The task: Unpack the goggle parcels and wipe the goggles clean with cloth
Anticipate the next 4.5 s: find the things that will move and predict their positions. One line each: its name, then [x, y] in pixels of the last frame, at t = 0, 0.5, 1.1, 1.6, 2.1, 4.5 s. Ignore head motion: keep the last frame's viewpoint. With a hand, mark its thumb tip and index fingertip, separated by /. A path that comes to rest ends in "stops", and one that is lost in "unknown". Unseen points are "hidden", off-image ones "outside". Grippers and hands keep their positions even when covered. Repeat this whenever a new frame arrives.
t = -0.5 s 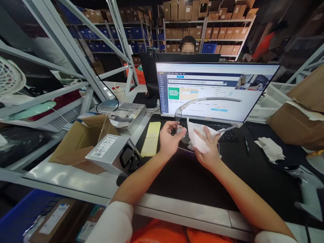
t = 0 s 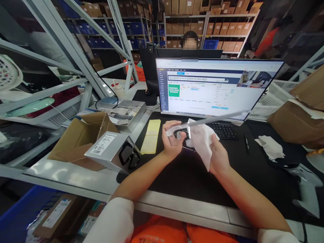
clear goggles with gray arms: [188, 130] [192, 134] [186, 120] [198, 127] [187, 120] [196, 142]
white wiping cloth: [202, 142] [201, 140] [222, 137] [188, 148] [191, 140] [212, 136]
left hand: [184, 133]/[177, 124] [189, 134]/[180, 126] [185, 127]/[176, 124] [192, 131]/[186, 127] [184, 123]/[178, 122] [196, 145]/[186, 131]
right hand: [212, 131]/[200, 131] [209, 133]/[199, 129] [216, 145]/[208, 140] [184, 157]/[178, 147] [193, 150]/[187, 139] [195, 151]/[191, 136]

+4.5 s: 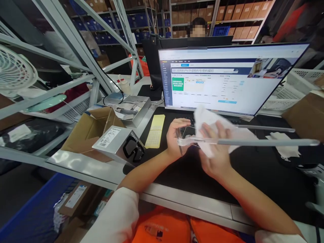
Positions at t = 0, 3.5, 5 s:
clear goggles with gray arms: [197, 138] hidden [181, 110]
white wiping cloth: [215, 132] [255, 133] hidden
right hand: [196, 147]/[193, 132] [242, 120]/[234, 118] [302, 131]/[305, 131]

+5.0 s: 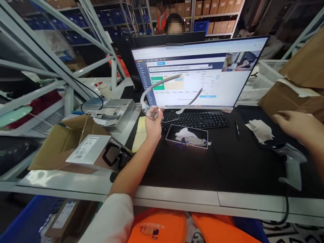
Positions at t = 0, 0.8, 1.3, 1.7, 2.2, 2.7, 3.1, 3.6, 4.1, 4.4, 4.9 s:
clear goggles with gray arms: [162, 110] [156, 107] [158, 108] [164, 108] [159, 109] [155, 108] [167, 113] [167, 114] [171, 116] stops
white wiping cloth: hidden [283, 130] hidden hidden hidden [320, 134] stops
narrow white protective sleeve: hidden hidden hidden hidden hidden [194, 124] [215, 133] [230, 137] [225, 130] [222, 120] [218, 115]
left hand: [163, 110]/[159, 109] [164, 111]/[155, 110] [166, 111]/[157, 110] [161, 113]/[156, 109] [155, 113]/[152, 109] [151, 111]/[149, 107] [163, 118]/[159, 111] [160, 116]/[153, 108] [163, 118]/[156, 110] [162, 118]/[153, 110] [161, 117]/[151, 109]
right hand: [275, 117]/[278, 116] [293, 132]/[290, 128] unknown

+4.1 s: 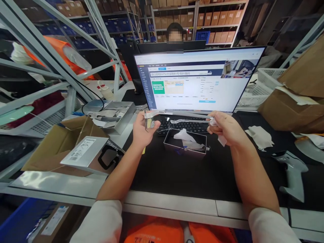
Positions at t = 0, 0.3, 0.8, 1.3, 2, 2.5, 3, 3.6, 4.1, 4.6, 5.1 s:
clear goggles with gray arms: [167, 120] [166, 119] [166, 120] [172, 123] [179, 152] [170, 127] [179, 127] [173, 122] [156, 114] [163, 119] [168, 136]
narrow white protective sleeve: [221, 135] [218, 125] [214, 120] [200, 119] [205, 147] [200, 123] [185, 134] [177, 123] [161, 111] [168, 117] [173, 134]
translucent white wrapping sheet: [185, 137] [185, 137] [185, 137] [185, 137] [185, 137] [185, 137] [185, 137] [185, 137] [185, 137] [183, 138] [189, 111]
left hand: [159, 121]/[153, 114] [159, 121]/[150, 114] [157, 121]/[148, 113] [163, 125]/[153, 116] [177, 154]/[170, 134] [164, 125]/[163, 123] [178, 136]/[170, 129] [169, 125]/[162, 122] [156, 116]/[150, 115] [163, 122]/[160, 118] [161, 133]/[173, 129]
right hand: [215, 113]/[207, 121] [209, 115]/[213, 121] [209, 116]/[207, 120] [206, 118]/[203, 120] [191, 140]/[199, 150] [194, 128]/[190, 121] [189, 137]/[187, 135] [199, 127]/[196, 110] [194, 130]/[192, 124] [185, 138]/[186, 142] [196, 129]/[190, 126]

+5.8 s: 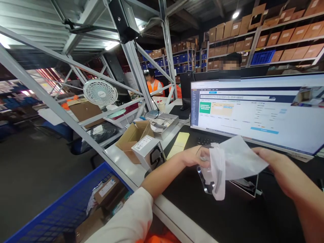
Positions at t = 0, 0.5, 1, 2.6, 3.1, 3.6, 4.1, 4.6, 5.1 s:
clear goggles with gray arms: [213, 170] [214, 155] [227, 169] [193, 128] [196, 133] [197, 142] [194, 138] [203, 140] [215, 154]
narrow white protective sleeve: [219, 172] [220, 154] [234, 168] [194, 122] [197, 126] hidden hidden hidden hidden
translucent white wrapping sheet: [239, 159] [248, 145] [235, 150] [323, 191] [215, 161] [182, 159] [179, 166] [199, 166] hidden
left hand: [210, 168]/[217, 163] [213, 157]/[217, 145] [227, 168]/[229, 157] [193, 129]/[194, 128] [196, 136]/[198, 134] [201, 146]/[196, 133] [194, 143]/[194, 133] [203, 145]/[201, 137] [214, 158]/[210, 146]
right hand: [255, 149]/[246, 154] [261, 146]/[265, 156] [229, 157]/[222, 158] outside [249, 159]/[257, 174] [223, 152]/[231, 163] [220, 151]/[225, 162] [228, 162]/[233, 179] [228, 166]/[235, 183]

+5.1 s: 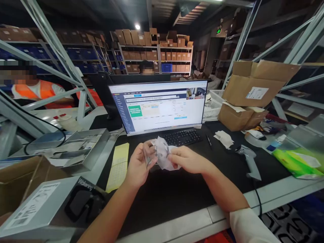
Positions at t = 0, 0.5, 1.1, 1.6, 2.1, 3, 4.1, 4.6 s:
clear goggles with gray arms: [156, 153] [155, 156] [165, 159] [177, 171] [178, 175] [162, 166] [167, 152] [162, 155]
translucent white wrapping sheet: [165, 154] [164, 152] [161, 152] [172, 165] [165, 149] [160, 166] [171, 163] [162, 168]
left hand: [156, 157]/[150, 148] [157, 157]/[152, 148] [160, 160]/[154, 157] [170, 169]/[170, 158] [169, 168]/[168, 163] [161, 167]/[160, 154] [159, 163]/[161, 164] [153, 161]/[155, 163]
right hand: [168, 157]/[176, 166] [166, 154]/[172, 162] [155, 167]/[158, 172] [174, 155]/[178, 154] [180, 149]/[177, 156] [177, 153]/[180, 164] [170, 148]/[176, 154] [167, 146]/[173, 154]

